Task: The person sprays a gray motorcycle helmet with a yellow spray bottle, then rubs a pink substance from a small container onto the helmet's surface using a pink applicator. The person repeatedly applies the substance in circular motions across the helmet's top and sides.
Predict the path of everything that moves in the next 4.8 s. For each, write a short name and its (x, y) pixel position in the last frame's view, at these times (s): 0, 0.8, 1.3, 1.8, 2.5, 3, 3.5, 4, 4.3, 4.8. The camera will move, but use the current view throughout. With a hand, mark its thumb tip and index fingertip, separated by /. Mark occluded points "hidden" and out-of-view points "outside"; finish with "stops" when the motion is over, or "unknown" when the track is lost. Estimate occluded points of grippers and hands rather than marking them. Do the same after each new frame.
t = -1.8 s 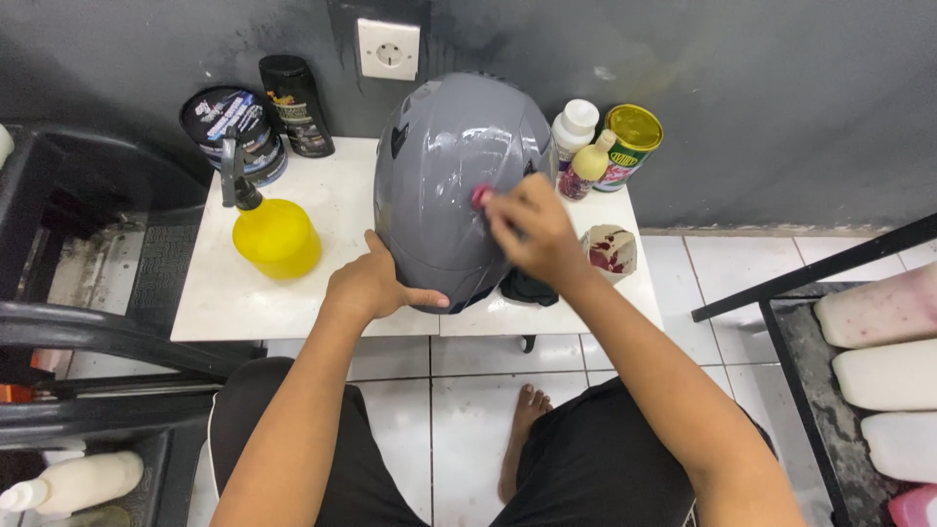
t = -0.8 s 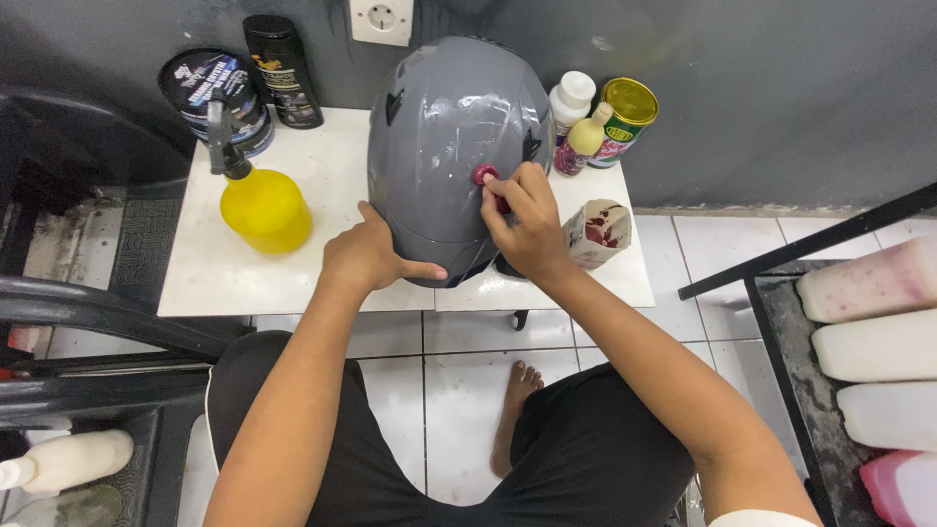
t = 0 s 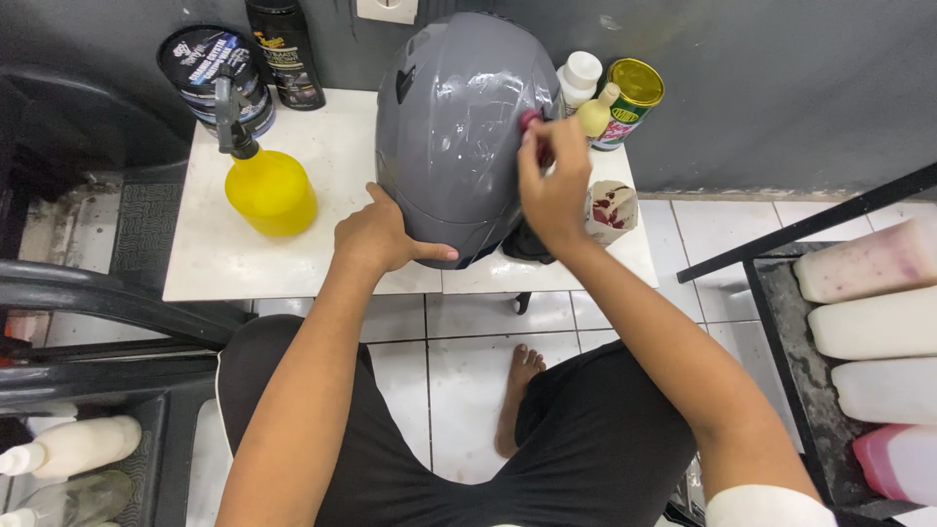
pink applicator: (531, 123) (503, 128) (461, 193) (496, 148) (518, 128) (517, 92) (470, 125) (496, 78) (462, 103) (440, 112)
right hand: (532, 131)/(527, 141) (507, 141)/(499, 140) (464, 203)/(457, 202) (503, 161)/(496, 154) (519, 133)/(521, 159) (519, 98)/(525, 124) (478, 138)/(474, 136) (501, 85)/(499, 83) (473, 111)/(470, 118) (435, 119)/(441, 128)

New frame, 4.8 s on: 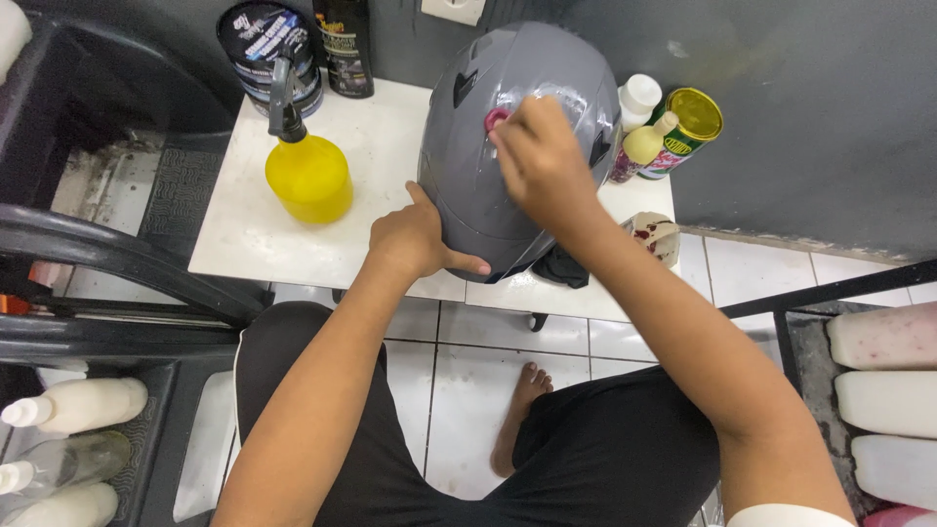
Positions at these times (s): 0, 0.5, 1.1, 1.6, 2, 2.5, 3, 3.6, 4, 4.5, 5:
pink applicator: (498, 122) (443, 194) (462, 103) (457, 119) (454, 132) (469, 98) (518, 77) (490, 187) (485, 189) (562, 59) (488, 97)
left hand: (484, 273)/(410, 193) (486, 273)/(410, 191) (491, 273)/(408, 200) (490, 267)/(418, 235) (491, 266)/(415, 232) (490, 267)/(414, 232) (491, 268)/(418, 237) (486, 268)/(413, 221) stops
right hand: (492, 128)/(496, 137) (448, 198)/(454, 208) (466, 100)/(492, 119) (458, 187)/(465, 193) (457, 139)/(480, 146) (471, 101)/(500, 117) (514, 72)/(540, 94) (489, 199)/(494, 209) (493, 194)/(496, 206) (556, 61)/(562, 76) (482, 105)/(499, 121)

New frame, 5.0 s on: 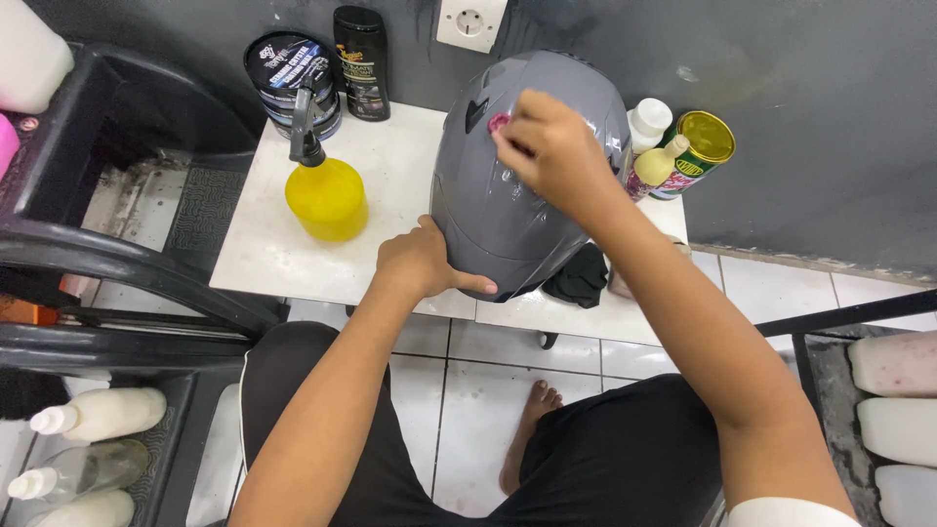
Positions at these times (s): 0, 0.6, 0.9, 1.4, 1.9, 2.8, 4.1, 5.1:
pink applicator: (501, 124) (565, 84) (571, 88) (569, 107) (551, 135) (488, 237) (591, 144) (597, 142)
right hand: (495, 132)/(511, 147) (562, 83)/(561, 98) (568, 88)/(567, 103) (565, 113)/(567, 125) (549, 140)/(555, 157) (495, 257)/(503, 263) (587, 151)/(591, 161) (597, 149)/(598, 160)

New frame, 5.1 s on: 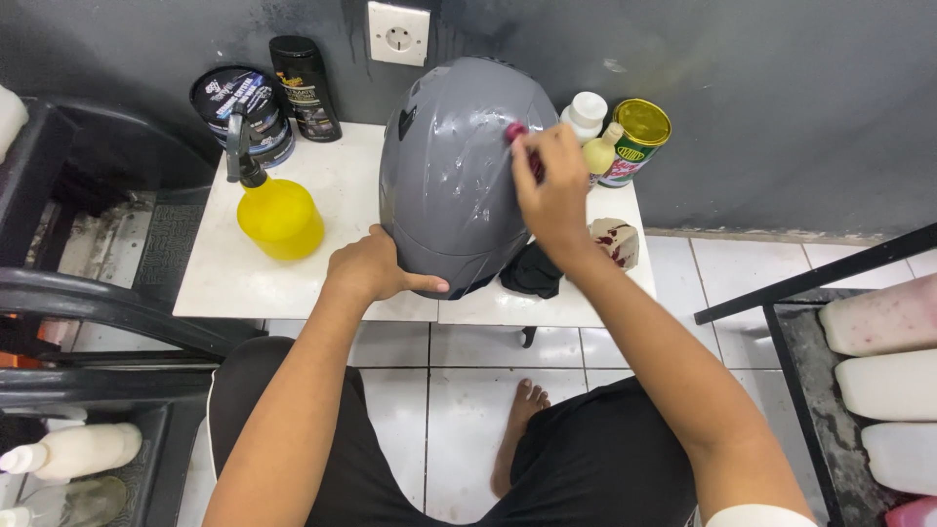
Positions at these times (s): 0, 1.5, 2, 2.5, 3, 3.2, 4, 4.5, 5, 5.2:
pink applicator: (517, 135) (491, 101) (424, 157) (451, 121) (441, 152) (481, 113) (524, 152) (515, 164) (506, 169) (507, 177)
left hand: (449, 284)/(375, 242) (451, 286)/(378, 245) (445, 284)/(376, 241) (444, 283)/(376, 241) (444, 284)/(376, 243) (444, 282)/(375, 241) (454, 297)/(391, 155) (452, 299)/(388, 154) (454, 299)/(391, 158) (451, 291)/(388, 162)
right hand: (518, 141)/(521, 151) (495, 108)/(489, 107) (431, 165)/(431, 166) (455, 133)/(458, 136) (448, 162)/(450, 165) (486, 123)/(488, 128) (524, 161)/(521, 171) (512, 171)/(508, 183) (504, 177)/(500, 189) (505, 187)/(501, 194)

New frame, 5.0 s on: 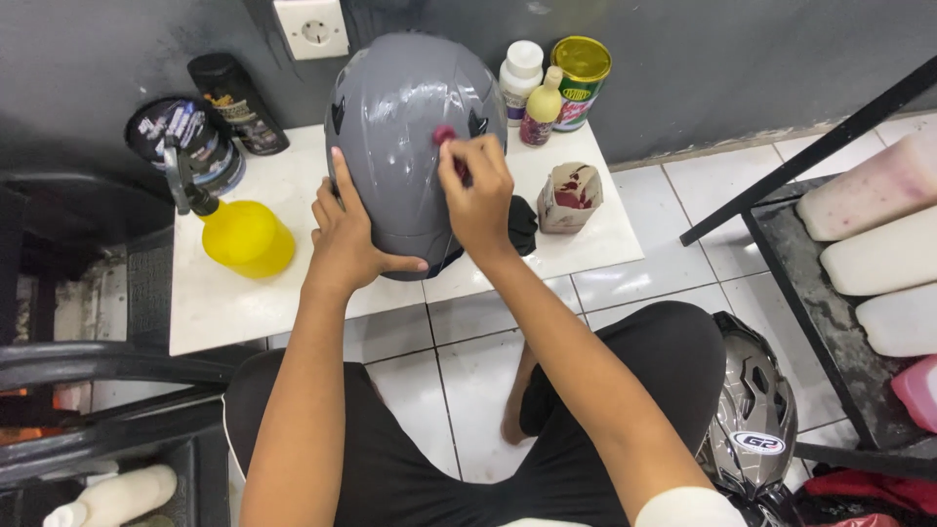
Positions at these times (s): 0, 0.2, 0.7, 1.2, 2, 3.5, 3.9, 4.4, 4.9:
pink applicator: (445, 138) (448, 145) (477, 155) (494, 125) (492, 133) (423, 107) (391, 140) (379, 113) (358, 113)
left hand: (429, 276)/(331, 154) (424, 269)/(330, 159) (441, 256)/(348, 148) (440, 254)/(346, 145) (438, 251)/(345, 148) (432, 253)/(343, 146) (429, 253)/(342, 146) (434, 251)/(319, 199) (431, 249)/(323, 197)
right hand: (446, 146)/(444, 158) (449, 155)/(446, 163) (475, 166)/(474, 168) (496, 136)/(494, 132) (491, 144)/(491, 140) (418, 119)/(425, 96) (391, 154)/(387, 138) (377, 122)/(379, 114) (356, 117)/(367, 122)

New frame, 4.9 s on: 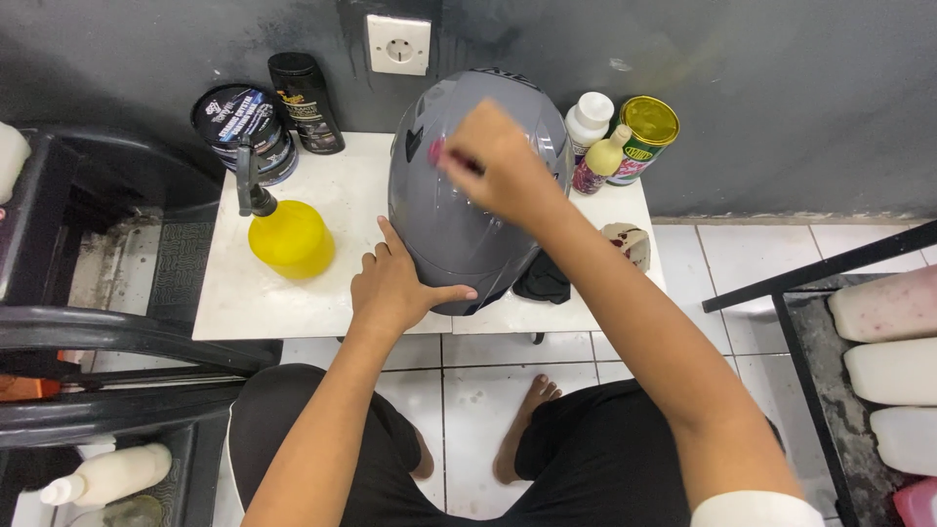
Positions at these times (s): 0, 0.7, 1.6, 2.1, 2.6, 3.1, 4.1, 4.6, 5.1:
pink applicator: (439, 152) (433, 231) (465, 158) (441, 167) (460, 136) (462, 203) (485, 168) (497, 150) (486, 138)
right hand: (437, 156)/(446, 162) (434, 239)/(444, 243) (463, 169)/(469, 168) (438, 184)/(429, 178) (459, 136)/(455, 133) (464, 216)/(451, 212) (511, 174)/(501, 161) (504, 157)/(496, 151) (486, 156)/(474, 147)

